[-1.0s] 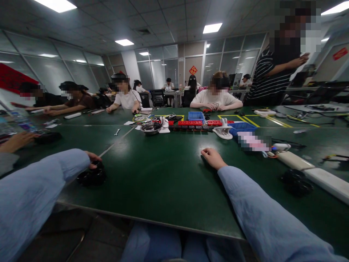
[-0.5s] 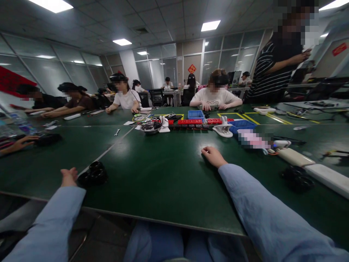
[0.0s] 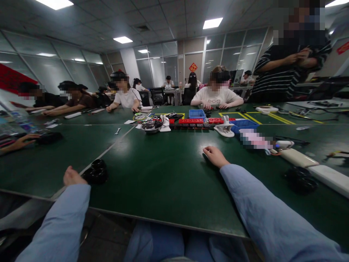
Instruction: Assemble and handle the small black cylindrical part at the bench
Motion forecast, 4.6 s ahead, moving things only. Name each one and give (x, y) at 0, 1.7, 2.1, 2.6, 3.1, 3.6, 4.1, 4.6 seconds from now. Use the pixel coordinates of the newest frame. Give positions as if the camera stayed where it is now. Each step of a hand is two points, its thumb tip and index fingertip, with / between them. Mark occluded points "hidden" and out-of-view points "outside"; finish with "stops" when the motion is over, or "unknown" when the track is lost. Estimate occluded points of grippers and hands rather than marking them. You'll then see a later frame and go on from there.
black cylindrical plastic part: (303, 185) (298, 175) (264, 186) (230, 168) (294, 188) (295, 190) stops
black cylindrical plastic part: (297, 175) (297, 175) (297, 175) (297, 175) (297, 175) (298, 172) (246, 168) (189, 154)
left hand: (66, 173)/(69, 169) (193, 164)/(188, 151) (193, 164)/(189, 151) (191, 164)/(190, 151) (192, 167)/(190, 154) unknown
right hand: (203, 150)/(203, 152) (302, 180)/(307, 179) (260, 187)/(260, 180) (225, 169)/(225, 165) (284, 184)/(287, 183) (295, 170)/(299, 165) (245, 170)/(245, 164) (187, 153)/(189, 147)

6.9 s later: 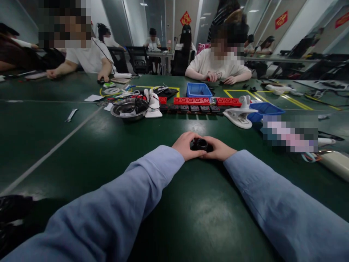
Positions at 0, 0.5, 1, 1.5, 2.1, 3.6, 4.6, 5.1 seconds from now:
black cylindrical plastic part: (201, 145) (201, 146) (199, 147) (197, 141) (198, 143) (201, 149) (201, 148) (204, 160)
left hand: (203, 154)/(201, 142) (206, 153)/(205, 142) (205, 153)/(202, 142) (203, 148)/(197, 138) (203, 149)/(200, 136) (206, 157)/(202, 144) (208, 155)/(199, 144) (209, 170)/(206, 152)
right hand: (200, 158)/(195, 146) (207, 158)/(198, 148) (207, 158)/(198, 148) (196, 151)/(198, 138) (201, 153)/(194, 142) (205, 164)/(199, 152) (205, 156)/(208, 152) (208, 174)/(202, 160)

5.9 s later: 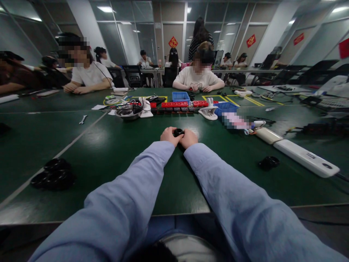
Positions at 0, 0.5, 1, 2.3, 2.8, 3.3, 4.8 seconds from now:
right hand: (180, 137)/(183, 135) (180, 144)/(177, 137) stops

